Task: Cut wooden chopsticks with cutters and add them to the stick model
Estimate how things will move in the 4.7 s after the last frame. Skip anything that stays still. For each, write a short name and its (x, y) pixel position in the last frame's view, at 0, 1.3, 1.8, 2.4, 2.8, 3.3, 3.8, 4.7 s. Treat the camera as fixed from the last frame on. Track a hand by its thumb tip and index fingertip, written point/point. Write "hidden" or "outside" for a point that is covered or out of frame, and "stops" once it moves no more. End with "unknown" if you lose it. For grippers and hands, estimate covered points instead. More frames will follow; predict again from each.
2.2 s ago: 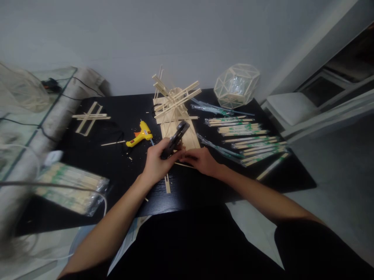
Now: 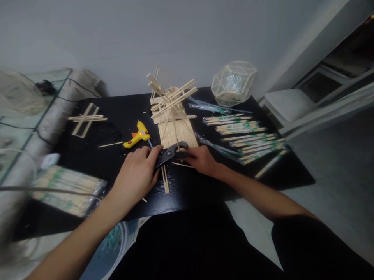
black cutters: (168, 155) (169, 155) (168, 153) (172, 143) (174, 146) (173, 146) (174, 146) (178, 150)
cut chopstick piece: (179, 153) (179, 149) (178, 147) (208, 134) (204, 135) (193, 137) stops
left hand: (158, 165)/(160, 148) (150, 166)/(158, 156) (152, 162)/(158, 150) (172, 148)/(167, 148) (174, 153)/(165, 156) (174, 152)/(163, 159) (175, 153)/(166, 157) (178, 158)/(168, 161)
right hand: (179, 157)/(178, 157) (178, 158)/(179, 160) (179, 158)/(180, 159) (208, 138)/(209, 137) (195, 136)/(194, 139) (181, 145)/(180, 152) (179, 145)/(181, 154) (185, 147)/(180, 145)

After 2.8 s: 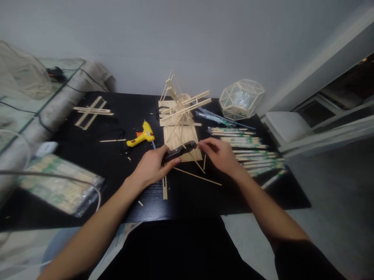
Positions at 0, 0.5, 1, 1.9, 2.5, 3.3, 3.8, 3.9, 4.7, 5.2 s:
black cutters: (179, 152) (178, 151) (179, 151) (181, 156) (180, 159) (175, 147) (177, 149) (179, 151) stops
cut chopstick piece: (211, 145) (206, 146) (206, 146) (206, 146) (206, 146) (206, 146) (206, 146) (206, 146) (206, 146) (220, 149)
cut chopstick piece: (199, 166) hidden hidden (197, 171) (195, 169) (205, 151) stops
empty plastic chopstick wrapper: (225, 159) (225, 159) (225, 159) (225, 159) (225, 159) (225, 159) (225, 159) (225, 159) (209, 156) (211, 156)
right hand: (201, 144)/(199, 147) (187, 152)/(185, 158) (187, 152)/(185, 160) (192, 154)/(186, 151) (184, 151)/(184, 154) (205, 155)/(212, 159) (209, 149)/(214, 149) (218, 146)/(219, 142) (216, 149)/(216, 151) (223, 148)/(223, 152)

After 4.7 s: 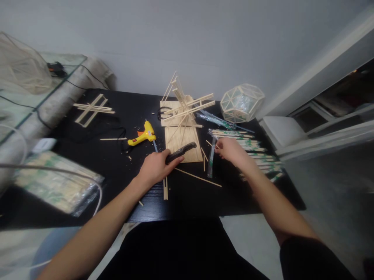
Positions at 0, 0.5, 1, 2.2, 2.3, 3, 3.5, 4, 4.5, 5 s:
black cutters: (181, 152) (181, 151) (181, 151) (175, 145) (175, 145) (178, 154) (178, 150) (182, 159) (183, 160) (172, 144)
long wooden chopstick: (198, 177) (198, 177) (198, 177) (198, 177) (198, 177) (198, 177) (198, 177) (191, 177) (216, 161) (210, 145)
cut chopstick piece: (212, 145) (224, 151) (225, 145) (196, 148) (196, 150) (185, 159) (187, 162) (188, 166) stops
empty plastic chopstick wrapper: (212, 157) (215, 157) (215, 143) stops
left hand: (181, 158)/(167, 163) (181, 157)/(168, 163) (181, 157)/(168, 163) (176, 152)/(165, 160) (176, 152)/(164, 160) (181, 160)/(179, 158) (176, 158)/(172, 162) (172, 164)/(172, 165) (171, 165)/(170, 166) (172, 151)/(166, 158)
right hand: (216, 150)/(217, 152) (223, 149)/(223, 153) (228, 150)/(221, 143) (187, 148)/(192, 153) (186, 149)/(191, 154) (177, 163)/(181, 165) (186, 165)/(187, 160) (194, 177)/(190, 177) (214, 156)/(210, 160) (210, 142)/(208, 152)

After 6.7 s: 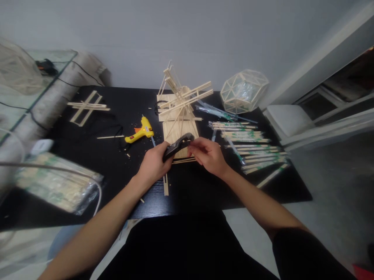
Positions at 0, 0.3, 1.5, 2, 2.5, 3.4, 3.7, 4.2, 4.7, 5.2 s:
long wooden chopstick: (192, 146) (192, 146) (196, 152) (197, 157) (203, 164) (199, 161) (202, 163) (206, 167) (208, 168) (210, 170)
left hand: (172, 153)/(170, 156) (171, 154)/(167, 159) (173, 154)/(170, 157) (171, 155)/(171, 156) (170, 157)/(171, 159) (170, 155)/(166, 160) (169, 152)/(165, 157) (167, 153)/(168, 147) (166, 154)/(167, 151) (164, 155)/(165, 153)
right hand: (187, 147)/(188, 148) (187, 147)/(188, 147) (189, 149)/(187, 152) (189, 151)/(186, 155) (190, 154)/(186, 159) (186, 148)/(183, 152) (189, 145)/(184, 151) (190, 142)/(191, 153) stops

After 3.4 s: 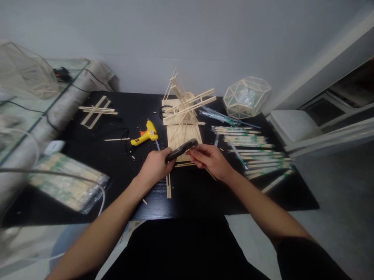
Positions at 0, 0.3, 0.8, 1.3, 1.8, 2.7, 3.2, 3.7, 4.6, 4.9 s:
black cutters: (182, 149) (178, 147) (180, 148) (181, 149) (181, 149) (175, 148) (107, 165) (92, 172) stops
long wooden chopstick: (203, 164) (205, 166) (209, 170) (211, 172) (213, 174) (168, 170) (124, 185) (116, 187) stops
left hand: (173, 158)/(170, 162) (173, 155)/(169, 160) (171, 156)/(172, 150) (170, 157)/(171, 154) (168, 157)/(169, 155) (181, 164)/(175, 170) (132, 168)/(128, 178) (121, 171)/(118, 182) stops
right hand: (190, 151)/(187, 155) (193, 148)/(187, 154) (194, 146)/(195, 156) (193, 147)/(195, 156) (193, 147)/(196, 157) (191, 143)/(197, 144) (145, 205)/(143, 205) (150, 173)/(141, 172) (146, 161)/(140, 161) (191, 150)/(187, 153)

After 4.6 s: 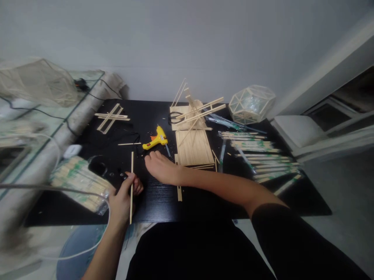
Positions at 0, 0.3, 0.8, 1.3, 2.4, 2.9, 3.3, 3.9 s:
black cutters: (111, 175) (111, 174) (110, 173) hidden hidden (182, 153) (188, 152) (168, 143)
long wooden chopstick: (131, 188) (132, 188) (131, 186) hidden hidden (179, 182) (183, 173) (163, 161)
right hand: (157, 164)/(151, 165) (200, 153)/(197, 157) (228, 152)/(226, 153) (243, 124)/(241, 124) (214, 154)/(210, 155) (200, 167)/(198, 169) (201, 167)/(196, 170) (207, 153)/(203, 155)

